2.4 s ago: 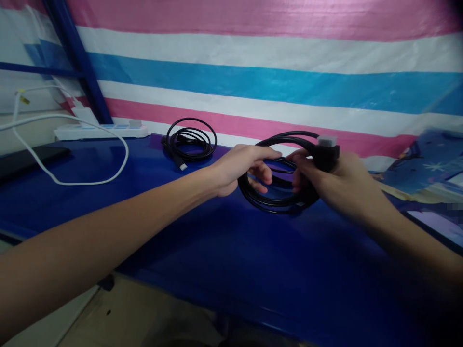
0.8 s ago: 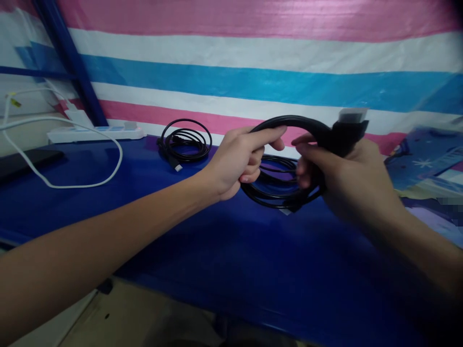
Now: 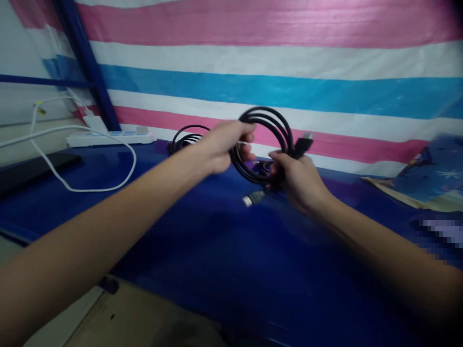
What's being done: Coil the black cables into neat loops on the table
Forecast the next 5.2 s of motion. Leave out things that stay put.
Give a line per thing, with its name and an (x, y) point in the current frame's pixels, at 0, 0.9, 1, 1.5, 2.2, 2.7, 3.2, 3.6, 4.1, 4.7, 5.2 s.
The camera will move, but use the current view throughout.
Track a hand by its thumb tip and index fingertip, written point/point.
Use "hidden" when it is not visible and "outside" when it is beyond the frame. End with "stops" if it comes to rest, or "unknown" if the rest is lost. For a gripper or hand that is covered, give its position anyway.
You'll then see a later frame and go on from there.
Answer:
black HDMI cable: (263, 147) (192, 151) (193, 149) (195, 152) (197, 153) (191, 153) stops
black HDMI cable: (263, 170) (263, 170) (263, 170) (263, 170) (274, 172) (294, 179) (282, 180) (282, 189) (288, 180) (293, 195) (307, 164)
left hand: (254, 129)/(252, 130) (181, 148)/(182, 144) (183, 145)/(180, 136) (192, 144)/(194, 138) (198, 134)/(203, 135) (266, 150)/(260, 154) (256, 151)/(255, 157) (260, 154)/(259, 157) (256, 159)/(260, 148) (285, 170)/(255, 181) (274, 158)/(271, 171)
right hand: (266, 153)/(268, 156) (203, 141)/(206, 140) (205, 141)/(208, 140) (210, 131)/(206, 140) (284, 170)/(279, 175) (284, 184)/(275, 182) (347, 149)/(332, 146) (289, 179)/(305, 197) (328, 151)/(323, 157) (302, 171)/(290, 170) (266, 200)/(263, 174)

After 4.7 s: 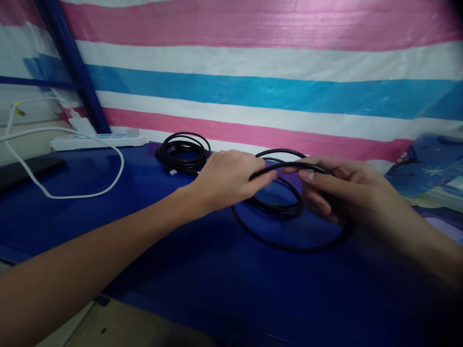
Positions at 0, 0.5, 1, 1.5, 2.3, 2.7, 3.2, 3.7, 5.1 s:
black HDMI cable: (287, 200) (302, 163) (285, 159) (276, 190) (265, 180) (269, 178) (266, 178) (273, 189) (282, 188)
left hand: (278, 171)/(249, 183) (268, 158)/(264, 172) (255, 167)/(251, 155) (283, 178)/(282, 176) (267, 141)/(248, 163) (266, 142)/(264, 151) (261, 143)/(261, 156) (288, 174)/(283, 184) (304, 163)/(265, 189)
right hand: (296, 172)/(284, 170) (260, 203)/(257, 175) (285, 176)/(277, 176) (279, 177)/(284, 173) (275, 180)/(272, 170) (280, 172)/(280, 154) (303, 162)/(308, 180) (276, 180)/(277, 186) (293, 169)/(306, 180)

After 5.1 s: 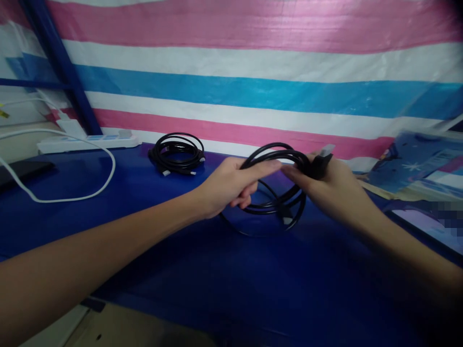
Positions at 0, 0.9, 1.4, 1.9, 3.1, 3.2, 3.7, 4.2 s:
black HDMI cable: (271, 186) (285, 162) (325, 143) (281, 194) (274, 193) (274, 187) (301, 159) (266, 166)
left hand: (288, 162)/(253, 188) (273, 136)/(233, 180) (265, 160)/(256, 176) (309, 200)/(278, 203) (283, 184)/(265, 195) (276, 166)/(262, 175) (254, 190)/(263, 170) (258, 150)/(242, 171)
right hand: (281, 167)/(293, 178) (293, 152)/(295, 167) (359, 123)/(358, 130) (279, 181)/(285, 186) (273, 184)/(279, 190) (283, 174)/(287, 177) (311, 148)/(309, 148) (264, 180)/(271, 181)

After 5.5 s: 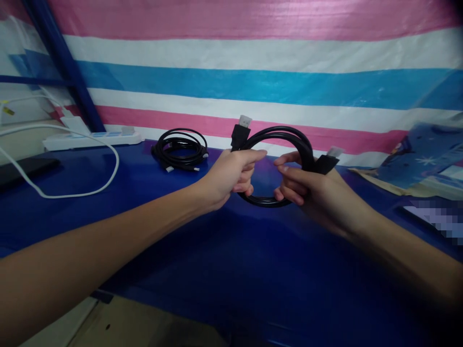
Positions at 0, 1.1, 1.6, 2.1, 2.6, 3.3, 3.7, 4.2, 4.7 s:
black HDMI cable: (274, 166) (287, 167) stops
left hand: (269, 153)/(241, 166) (280, 167)/(242, 179) (272, 183)/(272, 179) (274, 186)/(264, 177) (275, 188)/(264, 177) (278, 182)/(261, 174) (281, 183)/(262, 175) (280, 186)/(260, 176) (276, 185)/(260, 178)
right hand: (275, 168)/(277, 163) (282, 169)/(284, 168) (282, 171)/(286, 170) stops

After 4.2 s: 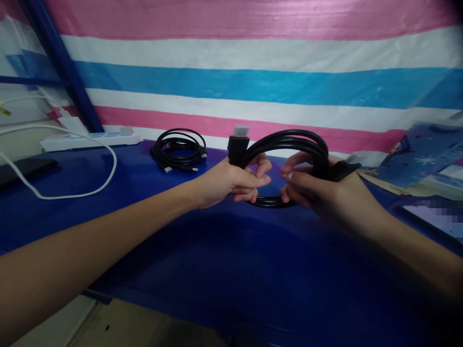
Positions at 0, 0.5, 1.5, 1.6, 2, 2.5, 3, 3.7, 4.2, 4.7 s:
black HDMI cable: (282, 168) (281, 168) (176, 141) (176, 142) (182, 140) (182, 150) (183, 146) (177, 140) stops
left hand: (277, 186)/(257, 176) (274, 185)/(257, 178) (170, 131)/(157, 131) (168, 134)/(153, 133) (179, 132)/(177, 112) (198, 149)/(193, 138) (192, 134)/(194, 123) (259, 202)/(250, 200) (267, 213)/(246, 215) (265, 213)/(242, 215)
right hand: (281, 174)/(286, 173) (280, 174)/(283, 173) (265, 183)/(262, 173) (265, 184)/(262, 173) (261, 191)/(257, 182) (261, 192)/(254, 185) (261, 193)/(254, 191) (260, 201)/(257, 207) (261, 206)/(262, 216) (260, 209)/(265, 219)

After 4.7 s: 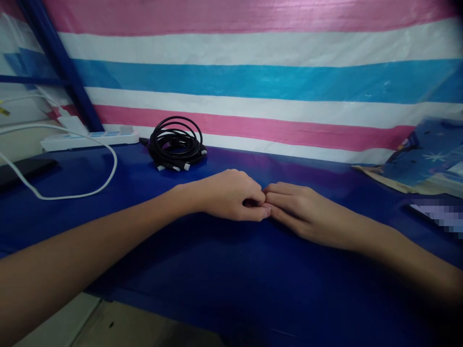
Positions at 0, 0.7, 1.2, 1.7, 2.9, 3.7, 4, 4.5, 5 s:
left hand: (268, 214)/(245, 215) (272, 217)/(248, 216) (267, 214)/(244, 216) (264, 214)/(247, 217) (265, 202)/(265, 204) (275, 210)/(274, 217) (281, 217)/(275, 221) (281, 215)/(275, 223) (286, 233)/(279, 236)
right hand: (264, 209)/(268, 220) (261, 209)/(266, 219) (262, 209)/(267, 219) (263, 210)/(271, 221) (269, 206)/(274, 218) (277, 222)/(290, 240) (283, 224)/(300, 242) (285, 228)/(300, 243) (274, 252)/(302, 250)

